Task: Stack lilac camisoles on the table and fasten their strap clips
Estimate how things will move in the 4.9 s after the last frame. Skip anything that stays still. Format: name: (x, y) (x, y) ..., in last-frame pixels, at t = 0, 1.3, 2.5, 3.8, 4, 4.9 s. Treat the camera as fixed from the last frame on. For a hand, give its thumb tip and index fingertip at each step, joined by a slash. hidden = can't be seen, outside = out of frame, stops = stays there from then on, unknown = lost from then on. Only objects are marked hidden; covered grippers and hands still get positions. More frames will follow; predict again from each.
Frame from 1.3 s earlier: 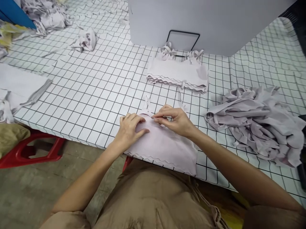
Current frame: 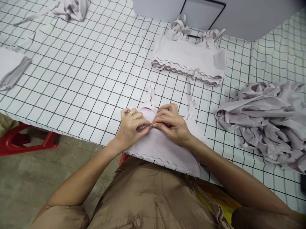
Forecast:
lilac camisole: (164, 145) (168, 140) (177, 145) (179, 153) (170, 145) (163, 140)
left hand: (150, 124)/(149, 127) (149, 123)/(147, 119) (223, 97)/(203, 111) (201, 129)/(193, 128) (180, 134)/(179, 129) (179, 135)/(176, 136)
right hand: (152, 123)/(152, 126) (153, 88)/(153, 91) (221, 102)/(211, 107) (201, 124)/(196, 126) (202, 126)/(200, 128) (186, 134)/(183, 137)

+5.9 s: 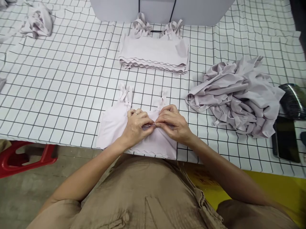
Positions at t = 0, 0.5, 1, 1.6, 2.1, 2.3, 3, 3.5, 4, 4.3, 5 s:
lilac camisole: (138, 132) (137, 131) (137, 131) (137, 131) (137, 131) (137, 131) (139, 132) (144, 136) (144, 137) (143, 132) (142, 133)
left hand: (154, 124)/(152, 127) (154, 124)/(153, 126) (154, 124)/(153, 126) (154, 123)/(153, 126) (154, 123)/(153, 126) (153, 123)/(153, 126) (158, 128)/(158, 131) (170, 136)/(166, 131) (165, 132)/(162, 130) (155, 137)/(157, 138) (166, 107)/(164, 116)
right hand: (156, 122)/(155, 126) (156, 122)/(155, 125) (156, 122)/(156, 125) (156, 122)/(155, 125) (156, 122)/(155, 125) (156, 122)/(155, 126) (167, 133)/(159, 136) (172, 132)/(163, 135) (170, 130)/(164, 126) (174, 140)/(161, 142) (168, 109)/(165, 111)

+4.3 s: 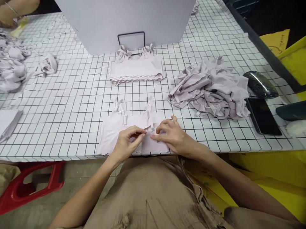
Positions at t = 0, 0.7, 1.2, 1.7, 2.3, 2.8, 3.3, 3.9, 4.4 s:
left hand: (145, 134)/(147, 135) (151, 109)/(151, 116) (155, 115)/(151, 117) (156, 108)/(153, 112) (153, 98)/(149, 102) (155, 116)/(153, 115) (154, 130)/(150, 131) (149, 106)/(145, 111) (147, 128)/(144, 125)
right hand: (162, 135)/(152, 138) (153, 110)/(152, 113) (161, 114)/(158, 116) (163, 113)/(161, 113) (154, 124)/(156, 126) (151, 112)/(152, 114) (153, 109)/(153, 113) (146, 103)/(142, 104) (148, 117)/(149, 118)

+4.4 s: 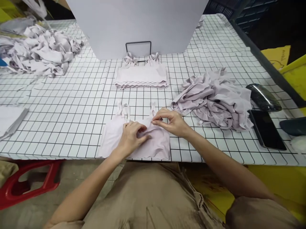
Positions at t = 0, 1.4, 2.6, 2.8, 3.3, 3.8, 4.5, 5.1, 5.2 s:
right hand: (152, 122)/(152, 124) (153, 132)/(151, 134) (155, 134)/(149, 135) (157, 135)/(149, 135) (152, 133)/(151, 132) (153, 133)/(154, 136) (149, 135)/(157, 137) (149, 137)/(158, 140) (150, 137)/(159, 140)

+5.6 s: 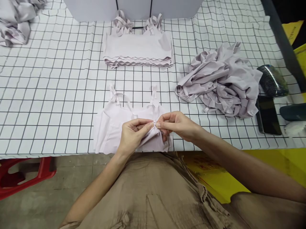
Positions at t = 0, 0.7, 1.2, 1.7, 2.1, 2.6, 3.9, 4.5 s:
lilac camisole: (132, 129) (135, 129) (137, 123) (138, 128) (136, 126) (136, 125) (139, 128) (136, 131)
left hand: (157, 123)/(153, 123) (152, 132)/(149, 123) (132, 120)/(129, 116) (104, 135)/(108, 131) (114, 122)/(116, 119) (107, 117)/(109, 111) (114, 140)/(116, 133) (137, 130)/(129, 109)
right hand: (153, 128)/(162, 130) (162, 121)/(168, 120) (159, 90)/(160, 91) (174, 137)/(177, 141) (160, 119)/(154, 117) (173, 115)/(169, 115) (171, 151)/(167, 144) (148, 104)/(145, 85)

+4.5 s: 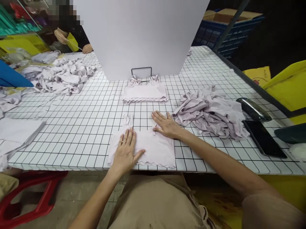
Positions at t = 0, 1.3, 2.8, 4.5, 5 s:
lilac camisole: hidden (216, 107) (194, 90) hidden hidden
left hand: (144, 150)/(137, 131) (189, 106)/(182, 108) unknown
right hand: (152, 128)/(149, 115) (228, 54)/(228, 60) (181, 103)/(174, 104) unknown

